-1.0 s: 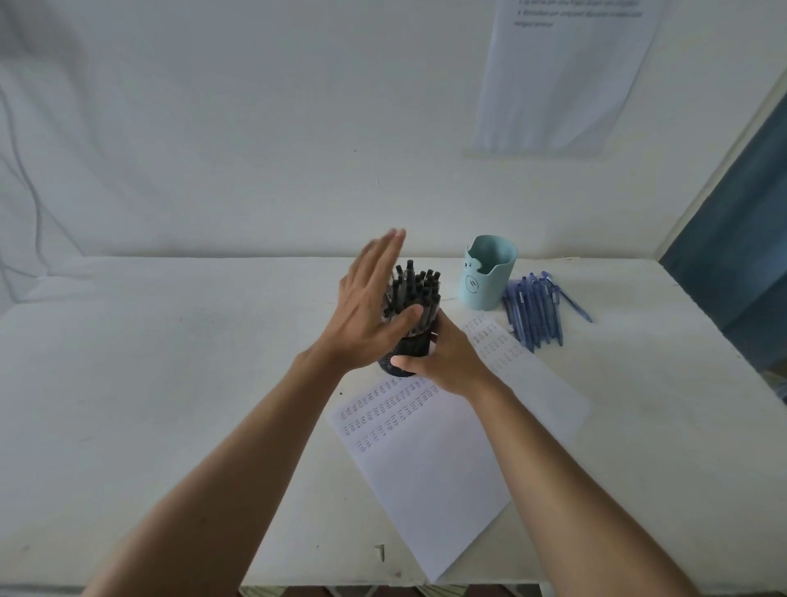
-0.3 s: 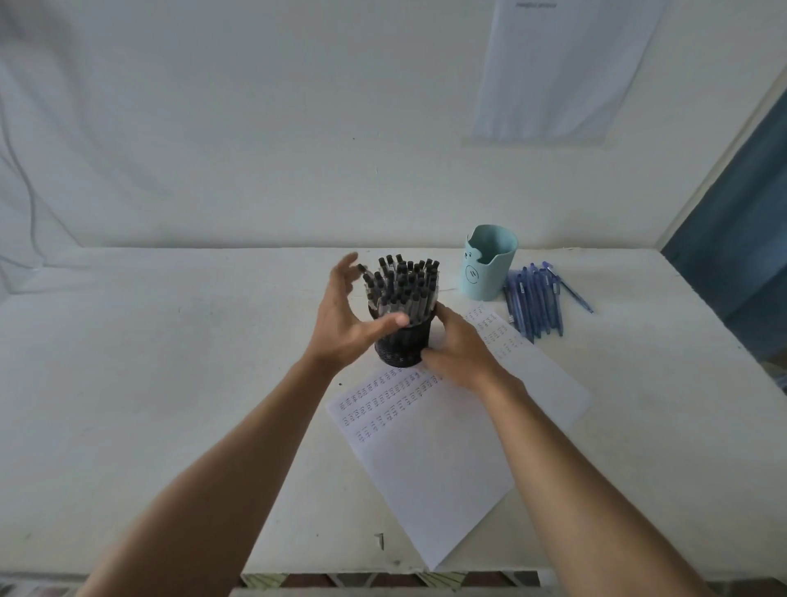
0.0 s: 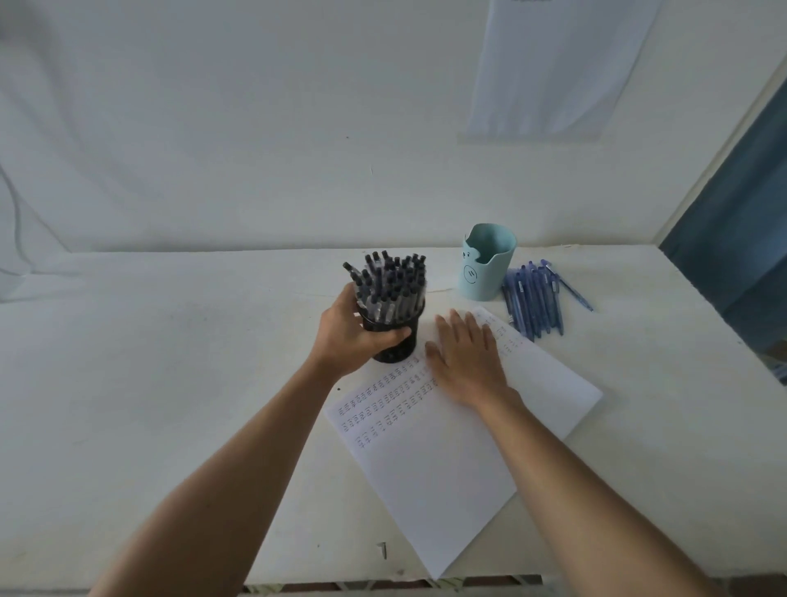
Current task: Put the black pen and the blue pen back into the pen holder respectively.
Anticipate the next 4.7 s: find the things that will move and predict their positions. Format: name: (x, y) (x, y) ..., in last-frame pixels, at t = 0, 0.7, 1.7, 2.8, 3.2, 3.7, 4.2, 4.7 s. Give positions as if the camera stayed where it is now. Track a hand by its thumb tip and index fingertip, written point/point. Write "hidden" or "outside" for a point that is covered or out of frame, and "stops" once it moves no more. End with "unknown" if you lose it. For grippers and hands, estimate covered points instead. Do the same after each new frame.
black mesh holder with black pens: (391, 315) (309, 285) stops
light teal pen holder: (486, 263) (486, 263) (490, 261) (444, 309) stops
white paper sheet with rows of writing: (455, 425) (427, 433) (436, 430) stops
bunch of blue pens: (521, 302) (521, 302) (521, 302) (521, 302) (525, 304) (515, 303) (509, 287) (547, 281)
bunch of blue pens: (546, 298) (546, 298) (546, 298) (546, 298) (543, 298) (538, 300) (555, 293) (643, 269)
left hand: (408, 332)/(376, 292) (340, 316)/(284, 301) (475, 268)/(470, 264) (522, 312)/(522, 298) (542, 288)/(497, 282) (530, 303)/(508, 297) (506, 301)/(500, 290) (561, 284)/(551, 278)
right hand: (431, 340)/(442, 311) (390, 352)/(386, 341) (568, 345)/(587, 319) (579, 334)/(579, 318) (565, 279)/(587, 279) (532, 289)/(553, 276) (562, 299)/(565, 290) (620, 268)/(639, 258)

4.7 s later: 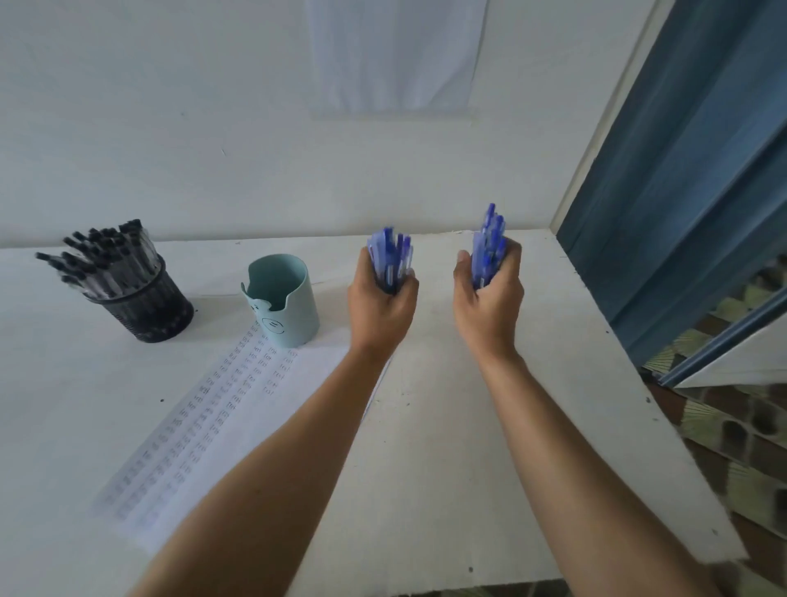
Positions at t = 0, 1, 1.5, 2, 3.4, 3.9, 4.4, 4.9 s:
white paper sheet with rows of writing: (252, 443) (252, 443) (252, 443) (252, 443) (252, 443) (252, 443) (274, 434) (273, 420)
bunch of blue pens: (390, 273) (180, 207) (211, 287) (177, 303) stops
bunch of blue pens: (488, 257) (323, 220) (240, 200) (167, 218) outside stops
left hand: (403, 276)/(392, 269) (235, 182)/(231, 203) (257, 219)/(244, 203) (216, 234)/(227, 230) (259, 281)/(258, 249) (205, 297)/(224, 261) (263, 356)/(260, 330) (245, 350)/(236, 332)
right hand: (462, 258)/(483, 245) (335, 214)/(346, 241) (298, 190)/(305, 221) (254, 203)/(258, 238) (305, 266)/(290, 255) (338, 326)/(336, 303) (332, 345)/(337, 337) (310, 331)/(317, 307)

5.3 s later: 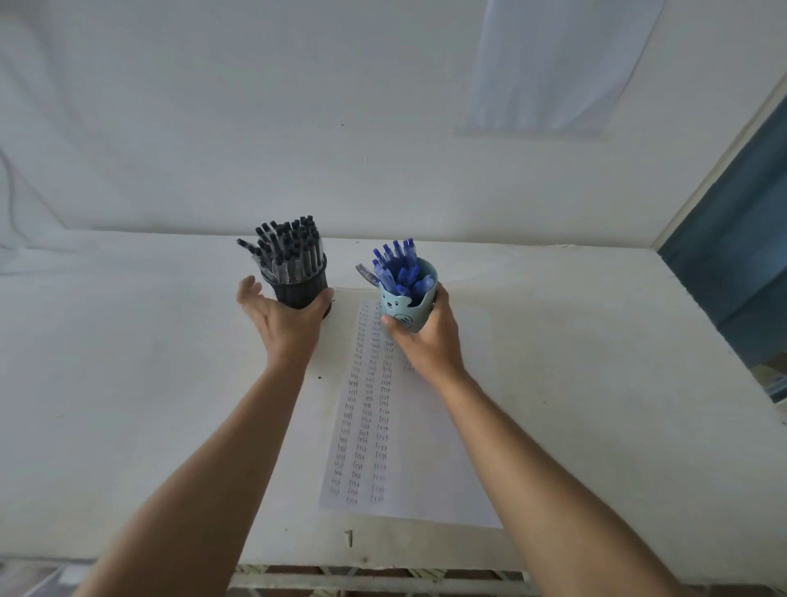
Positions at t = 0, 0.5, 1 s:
black mesh holder with black pens: (295, 270) (336, 265) (380, 267)
light teal pen holder: (408, 298) (455, 283) (464, 280)
bunch of blue pens: (401, 282) (451, 268) (467, 261)
bunch of blue pens: (407, 268) (460, 252) (486, 242)
left hand: (328, 291)/(260, 280) (364, 287)/(324, 266) (406, 289)/(366, 268)
right hand: (384, 322)/(416, 284) (432, 301)/(462, 270) (441, 299)/(477, 267)

